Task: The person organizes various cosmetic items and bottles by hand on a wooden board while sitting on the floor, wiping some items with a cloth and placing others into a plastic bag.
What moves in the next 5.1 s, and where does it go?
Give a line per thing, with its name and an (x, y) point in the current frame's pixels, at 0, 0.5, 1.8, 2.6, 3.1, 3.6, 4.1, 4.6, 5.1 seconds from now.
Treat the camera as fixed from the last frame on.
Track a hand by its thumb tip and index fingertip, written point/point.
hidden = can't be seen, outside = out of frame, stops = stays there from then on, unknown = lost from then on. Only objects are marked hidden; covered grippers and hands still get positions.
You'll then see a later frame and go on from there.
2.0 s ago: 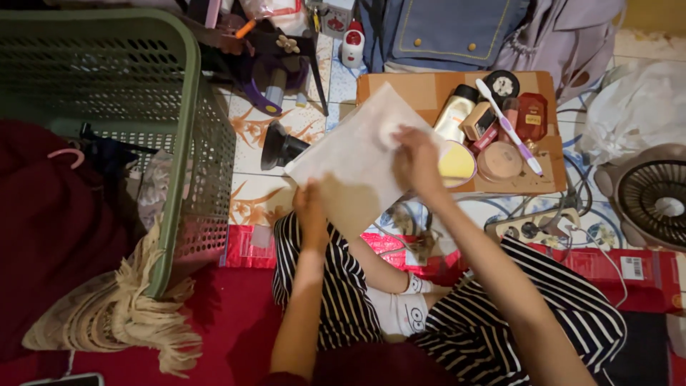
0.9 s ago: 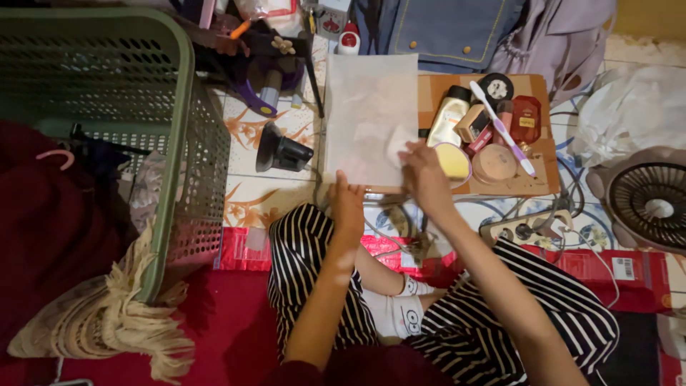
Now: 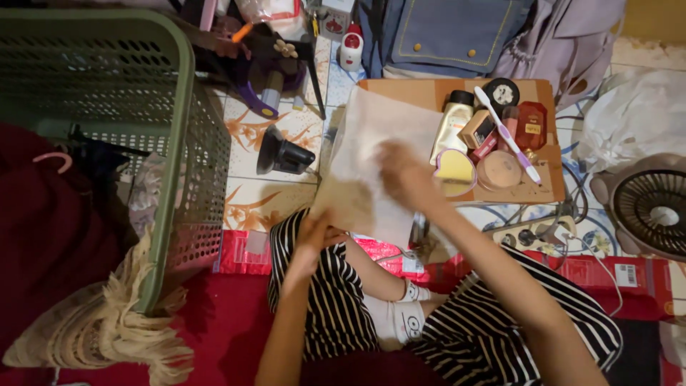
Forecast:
frosted plastic pouch with gold lettering: (377, 165) (364, 159) (352, 182) (402, 126) (400, 121) (389, 123) (393, 121) (400, 134) (395, 137)
crumpled white wipe: (372, 153) (353, 117) (398, 142) (493, 176) (454, 181) (415, 149) (414, 148) (407, 172) (436, 128)
left hand: (330, 212)/(332, 216) (315, 201)/(315, 194) (288, 173)/(293, 168) (405, 196)/(397, 172) (411, 171)/(395, 169) (394, 166)/(391, 169) (401, 173)/(398, 173) (389, 171)/(388, 170) (406, 189)/(404, 190)
right hand: (388, 179)/(378, 163) (365, 131)/(356, 121) (411, 166)/(402, 150) (512, 183)/(494, 167) (468, 187)/(466, 177) (416, 161)/(423, 149) (425, 160)/(422, 145) (420, 177)/(420, 163) (409, 142)/(413, 131)

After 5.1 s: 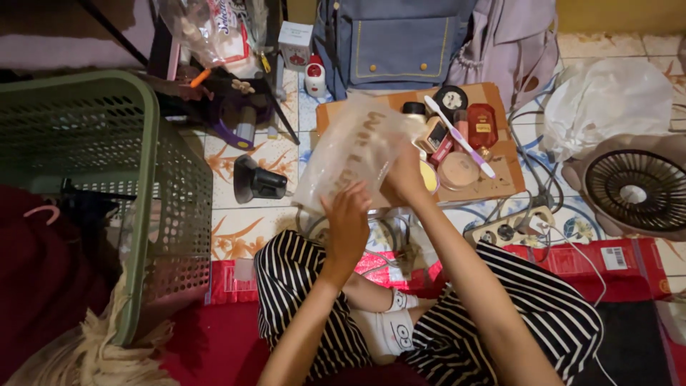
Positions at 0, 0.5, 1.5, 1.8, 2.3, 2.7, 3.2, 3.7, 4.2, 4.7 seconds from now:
frosted plastic pouch with gold lettering: (356, 152) (364, 172) (369, 175) (369, 175) (371, 171) (362, 189) (355, 194) (353, 190) (350, 181) (353, 160)
crumpled white wipe: (394, 139) (378, 126) (364, 138) (364, 137) (369, 128) (353, 129) (341, 152) (350, 146) (370, 131) (374, 111)
left hand: (370, 200)/(369, 201) (381, 226)/(382, 222) (357, 177)/(345, 152) (357, 175)/(347, 151) (360, 173)/(351, 154) (335, 103)/(350, 106) (318, 127)/(325, 126) (322, 130)/(321, 133) (315, 126)/(313, 136) (309, 102)/(297, 106)
right hand: (371, 155)/(374, 145) (374, 162)/(375, 133) (363, 164)/(365, 153) (349, 162)/(356, 158) (343, 160)/(349, 154) (339, 157)/(343, 149) (353, 156)/(360, 156) (362, 149)/(377, 157) (365, 141)/(368, 121) (402, 110)/(380, 101)

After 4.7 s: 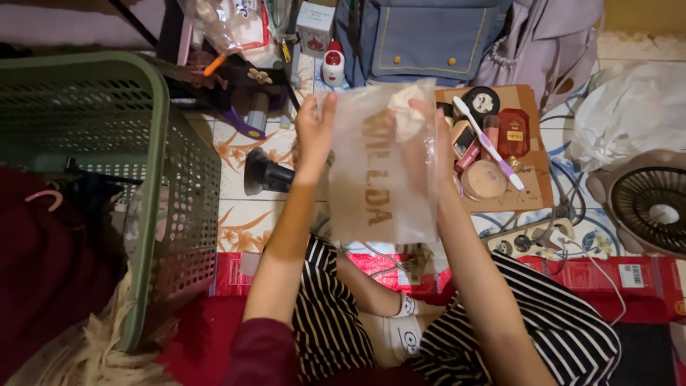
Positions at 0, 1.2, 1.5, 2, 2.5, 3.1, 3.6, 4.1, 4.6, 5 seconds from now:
frosted plastic pouch with gold lettering: (379, 163) (389, 143) (364, 170) (362, 172) (364, 162) (352, 166) (439, 108) (400, 158) (379, 150) (379, 153)
crumpled white wipe: (406, 112) hidden hidden hidden hidden (332, 182) (346, 121) (347, 156) (402, 127) (345, 161)
left hand: (336, 98)/(322, 102) (297, 123)/(323, 106) (316, 143)/(328, 148) (302, 175)/(323, 169) (337, 198)/(337, 194) (342, 220)/(337, 196) (352, 196)/(373, 129) (316, 156)/(325, 165) (307, 166)/(305, 161) (322, 173)/(324, 175)
right hand: (438, 114)/(413, 101) (389, 207)/(391, 202) (397, 221)/(401, 218) (349, 220)/(357, 222) (344, 226)/(350, 228) (352, 187)/(347, 174) (394, 129)/(371, 122) (367, 166)/(361, 157) (398, 154)/(407, 149) (354, 166)/(351, 156)

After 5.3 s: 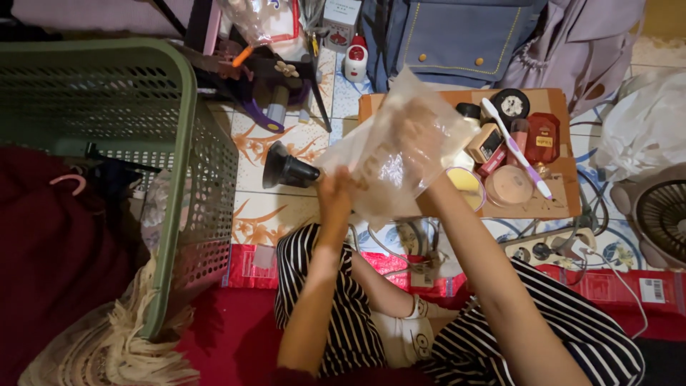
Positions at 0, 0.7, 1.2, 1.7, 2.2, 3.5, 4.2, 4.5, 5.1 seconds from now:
frosted plastic pouch with gold lettering: (394, 148) (401, 136) (400, 138) (388, 145) (411, 132) (409, 128) (414, 125) (398, 121) (414, 125)
crumpled white wipe: (411, 113) hidden hidden hidden hidden hidden (409, 184) (434, 221) (494, 193)
heart-shaped mirror with purple rim: (465, 188) (465, 188) (465, 188) (465, 188) (465, 188) (465, 188) (465, 188) (465, 188) (460, 175)
left hand: (350, 167)/(354, 173) (338, 159)/(348, 166) (360, 164)/(346, 151) (359, 170)/(349, 153) (406, 157)/(366, 108) (364, 148)/(323, 141) (393, 167)/(397, 143) (399, 158)/(390, 135) (446, 199)/(436, 165)
right hand: (395, 130)/(403, 127) (385, 172)/(387, 168) (394, 174)/(400, 174) (407, 140)/(413, 140) (395, 131)/(403, 122) (398, 155)/(402, 151) (403, 192)/(400, 187) (435, 223)/(422, 206) (472, 199)/(470, 184)

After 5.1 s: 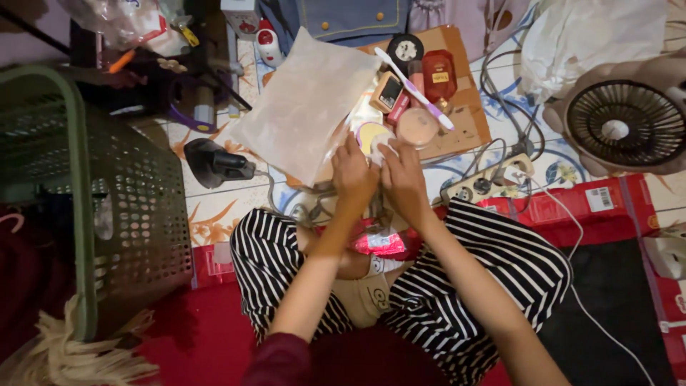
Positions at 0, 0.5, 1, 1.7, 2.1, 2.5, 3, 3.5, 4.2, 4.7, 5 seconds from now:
crumpled white wipe: (384, 149) (401, 157) (426, 148) (401, 149) (395, 145) (376, 150) (380, 127) stops
heart-shaped mirror with purple rim: (373, 139) (370, 169) (374, 157) (370, 169) (362, 165) (331, 150) (347, 158) (329, 143) (315, 144) (330, 154) (337, 168)
white and purple toothbrush: (414, 89) (414, 89) (414, 89) (414, 89) (414, 89) (414, 89) (403, 78) (407, 127) (380, 139) (392, 143) (396, 143)
left hand: (373, 166)/(353, 136) (379, 188)/(378, 150) (385, 180)/(376, 136) (357, 156)/(364, 144) (352, 155)/(357, 142) (315, 149)/(316, 136) (316, 148)/(335, 135) (347, 154)/(312, 116) (326, 159)/(277, 124) (331, 178)/(310, 128) (336, 185)/(331, 137)
right hand: (387, 160)/(380, 146) (373, 169)/(371, 152) (399, 161)/(394, 144) (378, 158)/(371, 142) (378, 165)/(372, 146) (369, 157)/(359, 146) (415, 103)/(422, 94) (425, 161)/(421, 143) (416, 162)/(412, 156) (428, 161)/(425, 154) (433, 159)/(428, 152)

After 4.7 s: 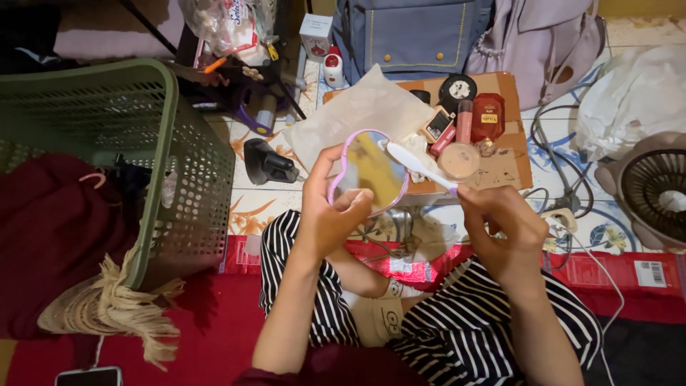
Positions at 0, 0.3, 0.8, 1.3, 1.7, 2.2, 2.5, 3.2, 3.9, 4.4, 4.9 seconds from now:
heart-shaped mirror with purple rim: (371, 173) (375, 186) (369, 180) (353, 168) (363, 171) (359, 177) (377, 183) (400, 155) (377, 138) (373, 135) (369, 132)
white and purple toothbrush: (429, 174) (433, 174) (450, 172) (448, 179) (436, 172) (425, 182) (418, 178) (425, 160) (414, 182) (425, 187) (432, 174)
left hand: (367, 195)/(357, 147) (370, 202)/(374, 158) (363, 200)/(352, 159) (344, 185)/(315, 141) (353, 182)/(333, 141) (338, 164)/(350, 128) (363, 166)/(378, 134) (362, 113)/(406, 118) (320, 111)/(378, 104) (348, 107)/(368, 99) (347, 109)/(363, 96)
right hand: (461, 197)/(458, 190) (466, 196)/(462, 188) (476, 201)/(463, 190) (466, 214)/(471, 197) (464, 199)/(462, 195) (457, 199)/(455, 195) (450, 199)/(446, 190) (437, 178)/(436, 169) (431, 197)/(426, 188) (441, 200)/(436, 190) (444, 196)/(441, 185)

